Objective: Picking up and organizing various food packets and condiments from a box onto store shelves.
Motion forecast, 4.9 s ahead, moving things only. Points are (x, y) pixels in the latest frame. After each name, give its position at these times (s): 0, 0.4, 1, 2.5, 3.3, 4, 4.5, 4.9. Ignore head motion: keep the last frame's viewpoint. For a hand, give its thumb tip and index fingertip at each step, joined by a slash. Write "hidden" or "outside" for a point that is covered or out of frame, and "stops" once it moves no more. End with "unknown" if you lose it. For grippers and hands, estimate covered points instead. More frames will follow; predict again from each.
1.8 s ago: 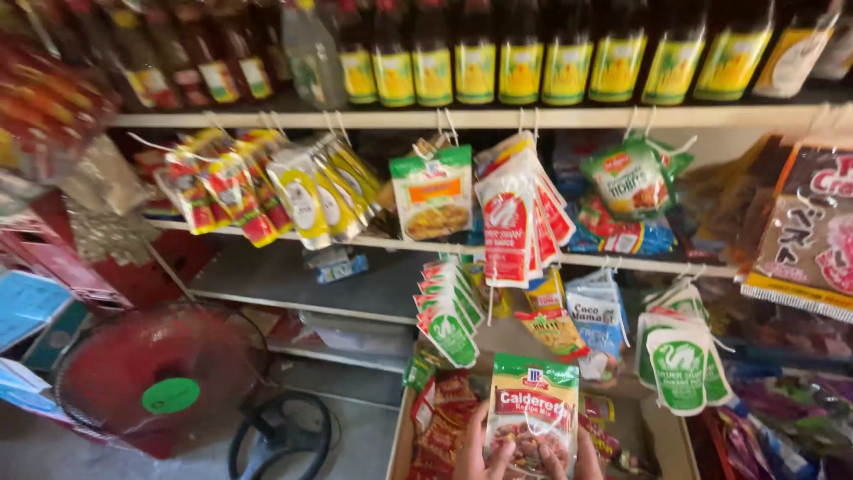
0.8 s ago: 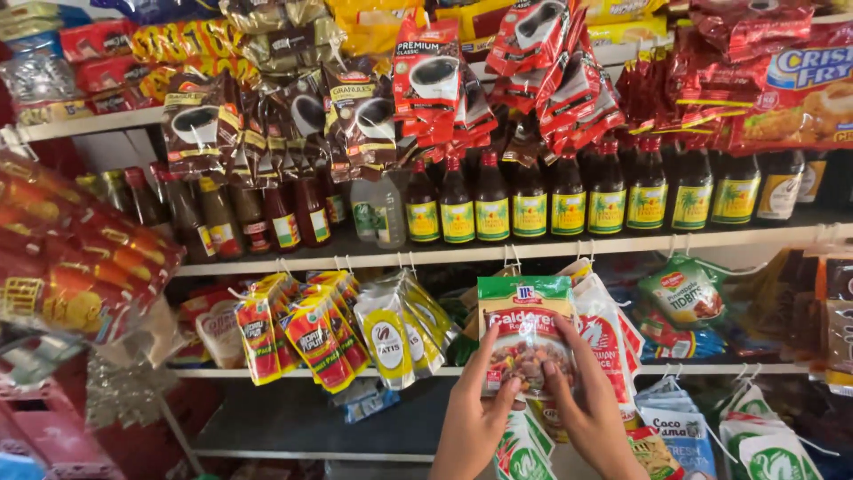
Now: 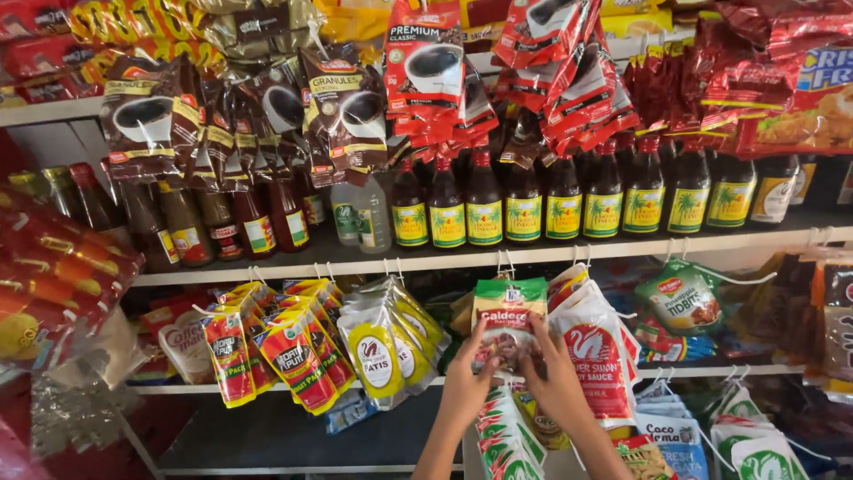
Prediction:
Caldereta recipe mix packet: (509, 328) (485, 334) stops
left hand: (501, 362)/(483, 317) (506, 393)/(509, 365) outside outside outside outside outside outside
right hand: (523, 360)/(534, 315) (519, 408)/(528, 364) outside outside outside outside outside outside

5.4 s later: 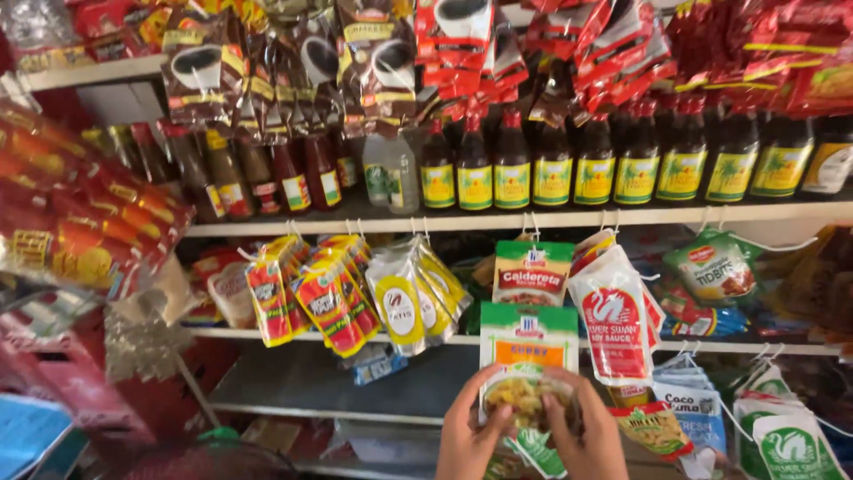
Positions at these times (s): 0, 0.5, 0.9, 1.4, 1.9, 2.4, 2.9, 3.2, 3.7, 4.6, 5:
green and white curry mix packet: (528, 364) (537, 313) (535, 318) (536, 306) stops
green and white curry mix packet: outside outside outside outside outside outside outside outside outside outside (527, 398)
left hand: (508, 408)/(498, 370) (507, 349)/(500, 309) (509, 360)/(502, 324) outside/(558, 479) outside outside outside outside outside outside (491, 445)/(494, 433)
right hand: (548, 403)/(553, 378) (551, 344)/(554, 318) (545, 359)/(549, 325) outside/(581, 451) outside outside outside outside outside unknown

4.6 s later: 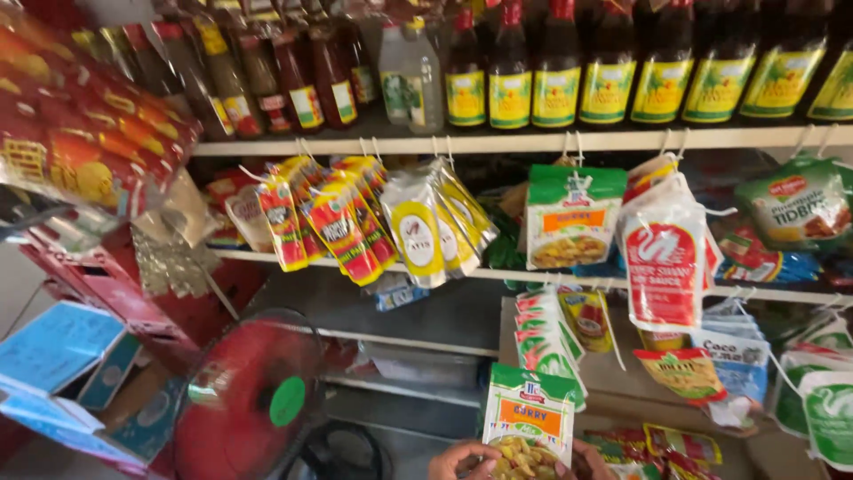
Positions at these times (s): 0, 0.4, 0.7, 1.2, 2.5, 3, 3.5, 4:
green and white curry mix packet: (529, 427) (538, 323) (577, 243) (569, 253) (575, 244) (573, 237) stops
left hand: (494, 463)/(496, 454) (497, 366)/(501, 355) (526, 295)/(535, 279) (530, 294)/(537, 279) (539, 287)/(546, 268) (586, 365)/(593, 345) outside outside

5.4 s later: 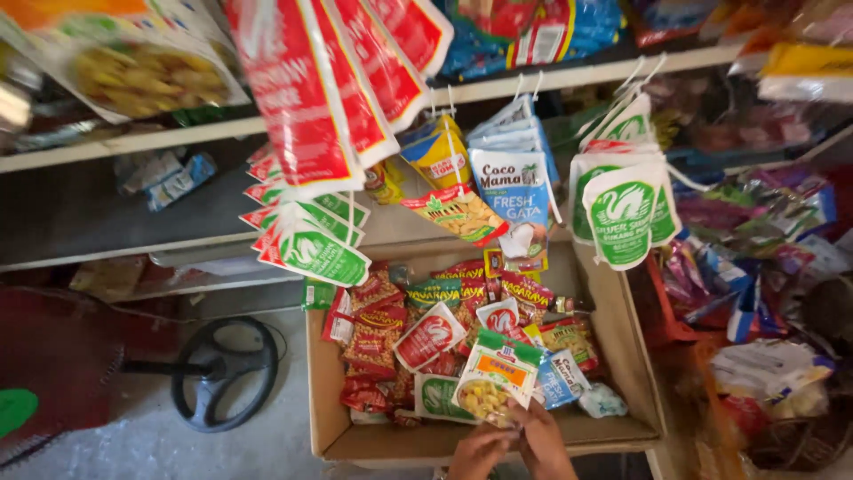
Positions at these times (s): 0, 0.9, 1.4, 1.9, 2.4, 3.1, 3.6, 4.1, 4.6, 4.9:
green and white curry mix packet: (497, 379) (513, 415) (408, 372) (266, 305) outside (61, 48) (107, 50) stops
left hand: (504, 436)/(511, 426) outside/(469, 428) (363, 457)/(339, 398) (209, 384)/(190, 332) outside outside (238, 282)/(235, 253) (412, 417)/(416, 399) (458, 439)/(459, 429) (477, 415)/(477, 406)
right hand: (513, 400)/(507, 389) (536, 453)/(533, 419) (438, 402)/(440, 361) (279, 352)/(296, 287) outside (59, 147)/outside (235, 326)/(175, 255) (446, 403)/(432, 372) (536, 427)/(526, 402) (546, 424)/(536, 401)

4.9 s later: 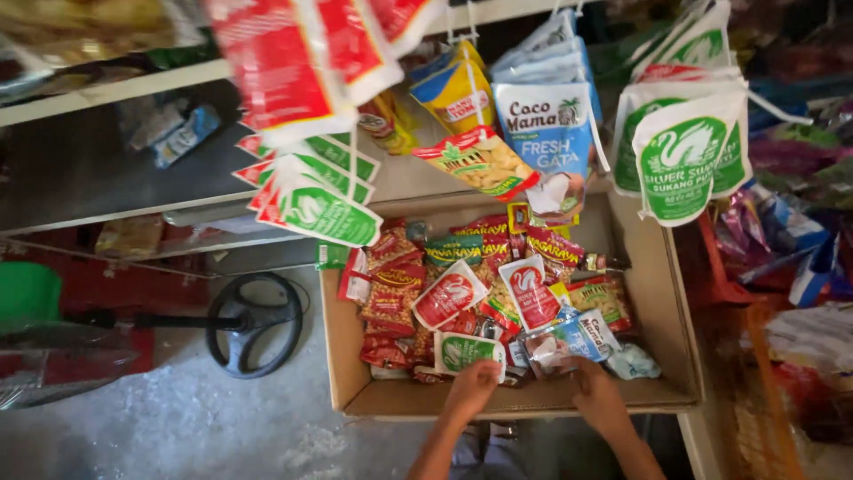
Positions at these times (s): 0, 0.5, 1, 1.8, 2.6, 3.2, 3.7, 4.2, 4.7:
blue Coco Mama pouch: (570, 343) (553, 334) (560, 341) (525, 343) (571, 256) (575, 228) (572, 189) (572, 165) (558, 168)
left hand: (499, 374)/(499, 365) (534, 354)/(511, 329) (531, 372)/(517, 347) (508, 368)/(499, 323) (579, 278)/(571, 220) (585, 241)/(580, 186) (583, 201)/(578, 145) (568, 204)/(563, 136) (487, 333)/(491, 303)
right hand: (576, 385)/(566, 361) (584, 352)/(584, 334) (599, 338)/(602, 319) (575, 317)/(556, 297) (609, 228)/(634, 192) (608, 196)/(624, 162) (613, 153)/(629, 111) (639, 143)/(652, 98) (566, 315)/(567, 293)

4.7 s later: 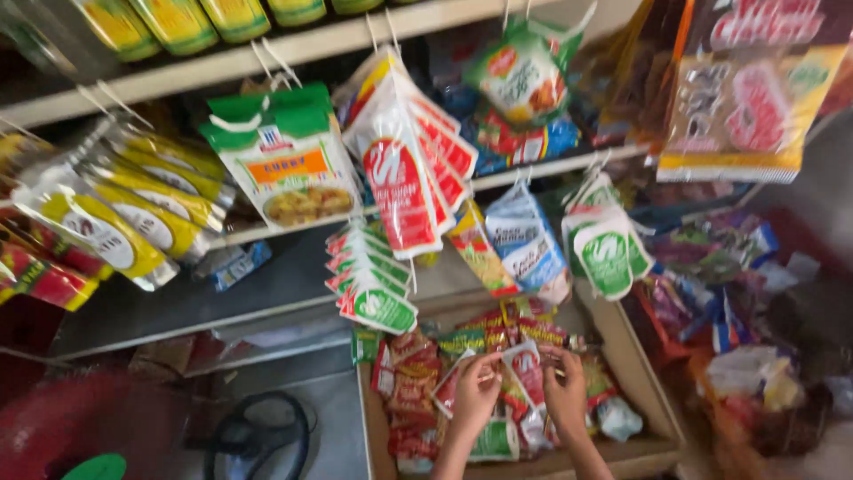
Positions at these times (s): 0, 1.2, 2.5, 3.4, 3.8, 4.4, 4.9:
green and white Silver Swan vinegar pouch: (493, 440) (459, 448) (494, 420) (603, 334) (644, 298) (648, 287) (649, 284)
left hand: (499, 378)/(498, 355) (459, 453)/(464, 451) (493, 430)/(489, 385) (600, 335)/(596, 289) (649, 284)/(637, 240) (651, 271)/(641, 229) (652, 272)/(643, 229)
right hand: (549, 362)/(546, 347) (479, 467)/(472, 454) (533, 383)/(521, 377) (630, 303)/(638, 280) (666, 255)/(673, 235) (665, 245)/(668, 229) (668, 244)/(672, 227)

